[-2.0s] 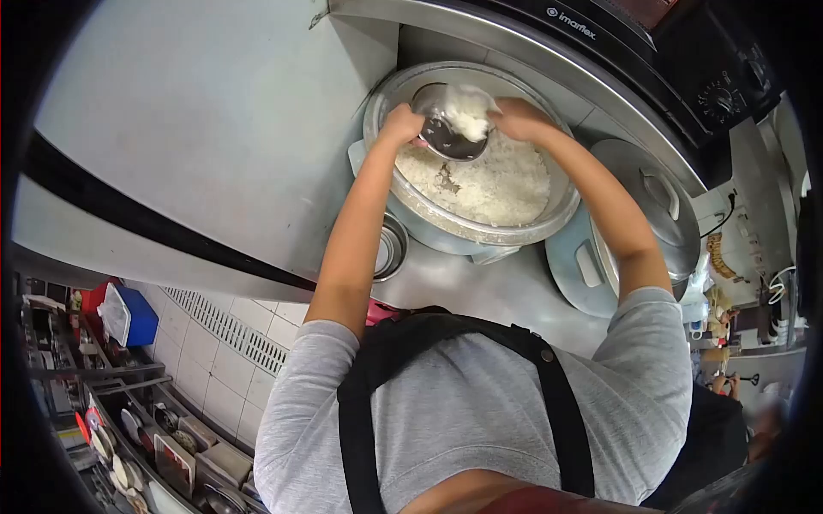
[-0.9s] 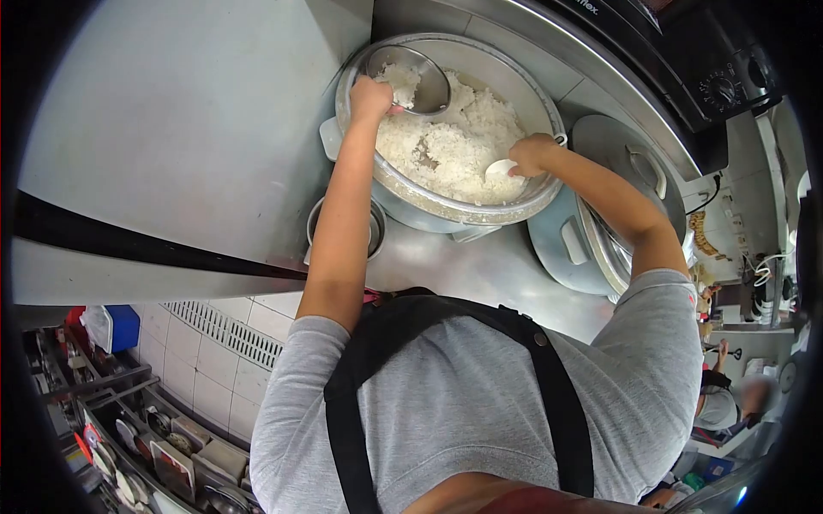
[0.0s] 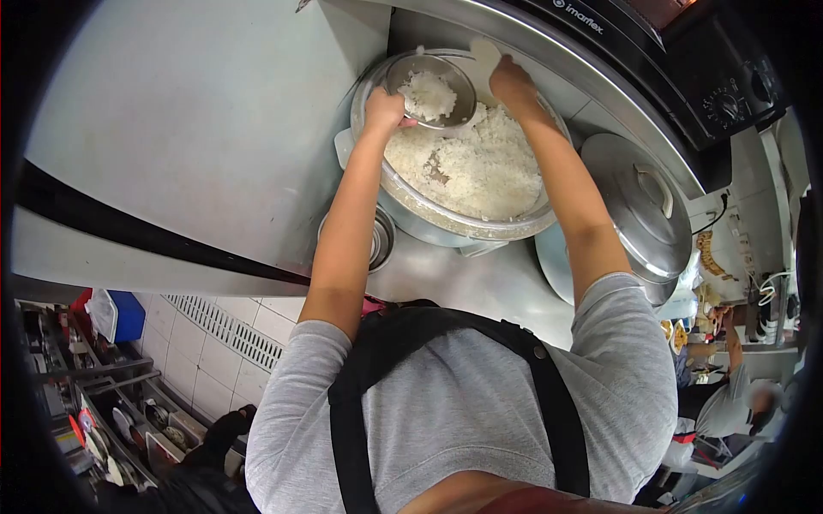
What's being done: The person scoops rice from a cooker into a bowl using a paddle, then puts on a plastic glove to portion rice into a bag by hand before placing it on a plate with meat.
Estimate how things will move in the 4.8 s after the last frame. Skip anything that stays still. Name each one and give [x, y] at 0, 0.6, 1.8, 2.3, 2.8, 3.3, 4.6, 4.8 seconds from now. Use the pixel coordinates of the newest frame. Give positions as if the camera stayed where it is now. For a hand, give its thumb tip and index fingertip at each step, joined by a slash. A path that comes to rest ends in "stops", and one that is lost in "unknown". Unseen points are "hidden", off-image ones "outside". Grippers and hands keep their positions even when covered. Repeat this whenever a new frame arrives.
steel bowl: [431, 91] [420, 74] [425, 90] [420, 75] [419, 77] [421, 79] [350, 375] [339, 481]
white rice paddle: [489, 58] hidden [473, 91] [497, 119] [426, 167] [448, 189] [332, 325] [282, 358]
left hand: [398, 96]/[397, 94] [392, 85]/[387, 82] [398, 95]/[394, 91] [390, 89]/[387, 82] [391, 86]/[386, 81] [392, 87]/[387, 81] [343, 406]/[312, 384] [361, 498]/[343, 493]
right hand: [493, 68]/[499, 64] [424, 124]/[427, 109] [488, 102]/[487, 95] [453, 116]/[463, 114] [437, 167]/[448, 162] [460, 194]/[471, 189] [365, 320]/[343, 307] [308, 352]/[299, 347]

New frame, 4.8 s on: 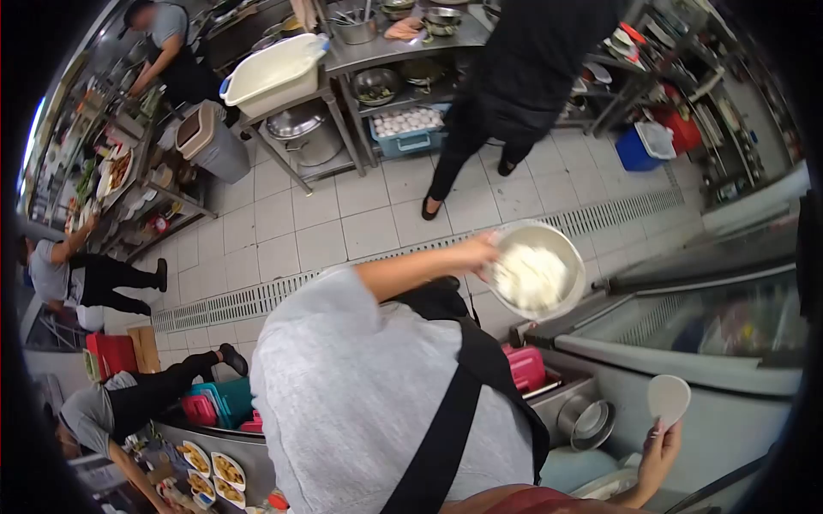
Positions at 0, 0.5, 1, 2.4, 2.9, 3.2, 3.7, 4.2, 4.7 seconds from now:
steel bowl: [536, 270] [246, 73] [245, 23] outside outside outside outside outside outside
white rice paddle: [667, 403] [549, 247] [475, 185] outside outside [602, 499] outside [594, 504] [568, 495]
left hand: [503, 259]/[513, 245] [243, 85]/[221, 82] [244, 38]/[250, 17] [645, 500]/[663, 507] [643, 504]/[659, 513] [645, 503]/[662, 511] [643, 504]/outside [639, 505]/outside [622, 505]/outside
right hand: [661, 421]/[660, 414] [542, 260]/[539, 263] [461, 191]/[460, 200] outside outside [600, 501]/[593, 504] outside [590, 507]/[583, 513] [564, 498]/[555, 502]

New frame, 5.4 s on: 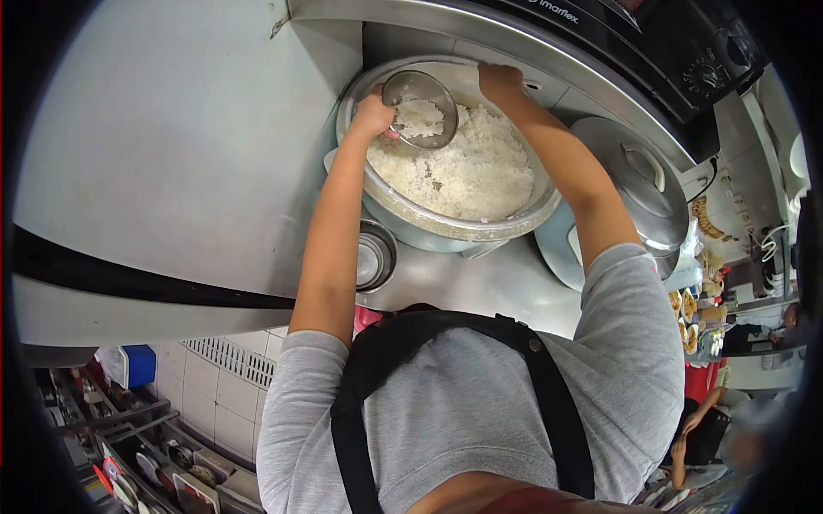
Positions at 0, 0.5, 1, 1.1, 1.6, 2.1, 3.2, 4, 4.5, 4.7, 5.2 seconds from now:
steel bowl: [419, 109] [410, 103] [397, 96] [397, 104] [411, 107] [405, 102] [405, 99] [405, 84] [405, 86] [406, 88] [417, 95]
white rice paddle: [473, 81] [497, 132] [503, 104] [488, 73] [527, 144] [506, 167] [445, 194] [497, 123] [462, 186] [452, 197] [455, 80]
left hand: [389, 111]/[385, 87] [382, 107]/[374, 81] [375, 102]/[365, 104] [376, 99]/[369, 94] [386, 107]/[378, 84] [380, 98]/[374, 82] [381, 104]/[375, 85] [378, 98]/[365, 74] [379, 95]/[369, 75] [379, 97]/[370, 75] [388, 102]/[383, 80]
right hand: [488, 77]/[487, 72] [513, 136]/[513, 135] [445, 129]/[439, 121] [438, 118]/[433, 110] [506, 170]/[509, 164] [490, 191]/[486, 184] [446, 203]/[461, 198] [497, 125]/[499, 125] [474, 194]/[482, 191] [468, 203]/[474, 199] [472, 93]/[470, 92]

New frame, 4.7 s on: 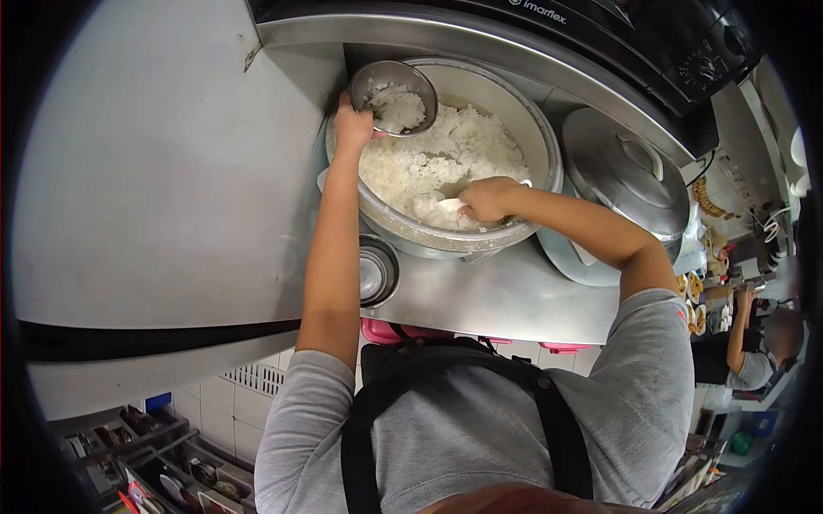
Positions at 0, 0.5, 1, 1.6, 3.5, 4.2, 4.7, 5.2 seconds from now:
steel bowl: [392, 99] [404, 105] [407, 145] [391, 512] hidden [393, 156] [370, 109] [371, 111]
white rice paddle: [449, 206] [442, 86] [425, 174] outside [456, 367] [465, 161] [485, 100] [443, 185]
left hand: [365, 111]/[354, 88] [374, 115]/[368, 93] [375, 171]/[361, 136] outside outside [361, 207]/[328, 165] [349, 149]/[321, 111] [350, 148]/[323, 110]
right hand: [465, 211]/[471, 206] [459, 99]/[458, 97] [450, 163]/[442, 156] outside [486, 343]/[486, 324] [489, 165]/[484, 159] [465, 99]/[469, 95] [462, 173]/[466, 173]

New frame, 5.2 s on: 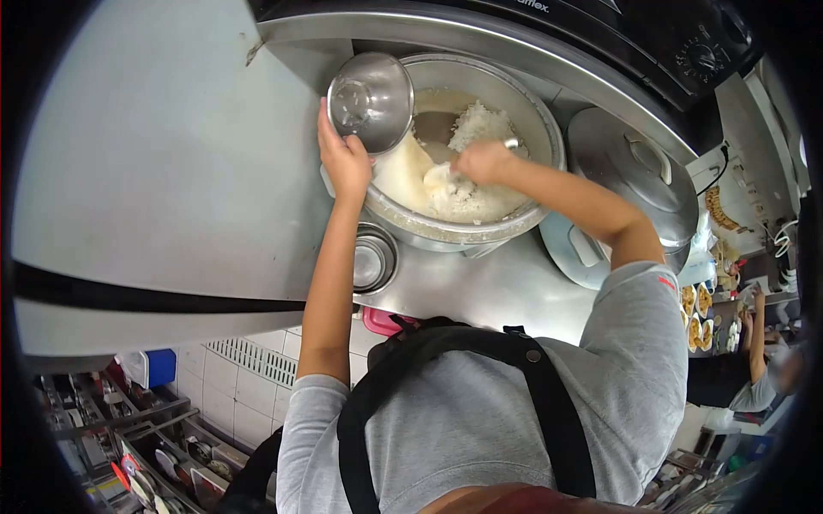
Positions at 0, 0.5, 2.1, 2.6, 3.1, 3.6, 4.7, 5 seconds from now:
steel bowl: [370, 103] [339, 180] outside hidden hidden hidden hidden hidden
white rice paddle: [444, 177] [426, 167] hidden [382, 257] stops
clear plastic bag: hidden hidden hidden hidden [695, 240] [716, 252] [568, 461] [517, 283]
left hand: [349, 137]/[325, 100] [329, 237]/[288, 212] outside [423, 488]/[416, 479] [553, 401]/[548, 390] [573, 379]/[567, 367] [515, 394]/[429, 370] [401, 268]/[371, 250]
right hand: [463, 166]/[468, 167] [442, 172]/[444, 167] [392, 469]/[387, 455] [542, 424]/[550, 404] [713, 227]/[724, 226] [740, 222]/[737, 218] [642, 386]/[634, 378] [664, 382]/[706, 321]

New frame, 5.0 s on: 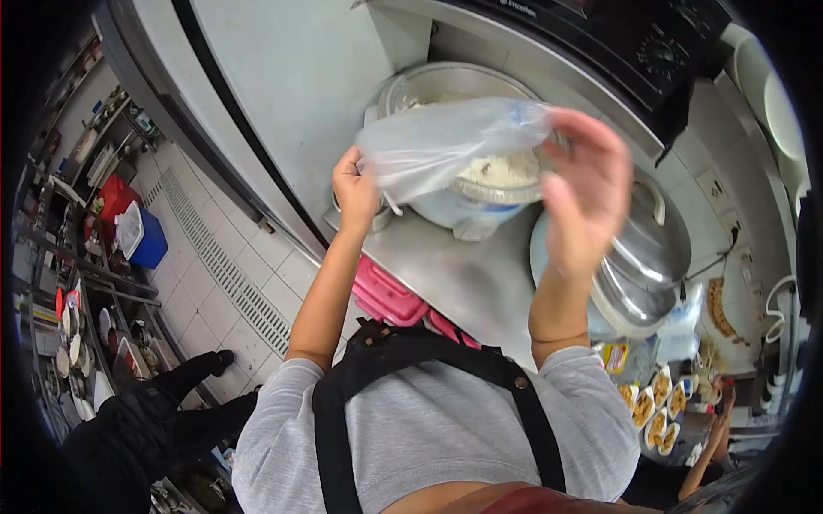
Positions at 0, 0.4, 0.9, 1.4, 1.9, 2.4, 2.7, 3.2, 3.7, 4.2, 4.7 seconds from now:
clear plastic bag: [450, 144] [389, 70] [428, 72] [505, 122] [506, 114] [459, 111] [476, 103] [460, 97] [484, 131] [476, 141] [467, 157]
left hand: [386, 163]/[371, 140] [383, 96]/[389, 99] [419, 97]/[437, 106] [474, 99]/[457, 82] [489, 97]/[490, 88] [517, 185]/[527, 172] [489, 139]/[497, 126] [466, 151]/[479, 141] [418, 91]/[420, 84] [414, 91]/[416, 84] [415, 82]/[416, 79]
right hand: [554, 194]/[585, 126] [718, 342]/[767, 275] [515, 121]/[520, 112] [544, 140]/[545, 152] [539, 148]/[558, 139] [510, 126]/[501, 135] [526, 117]/[511, 114] [469, 90]/[470, 86] [467, 115]/[462, 107] [435, 124]/[430, 112] [418, 136]/[428, 154]

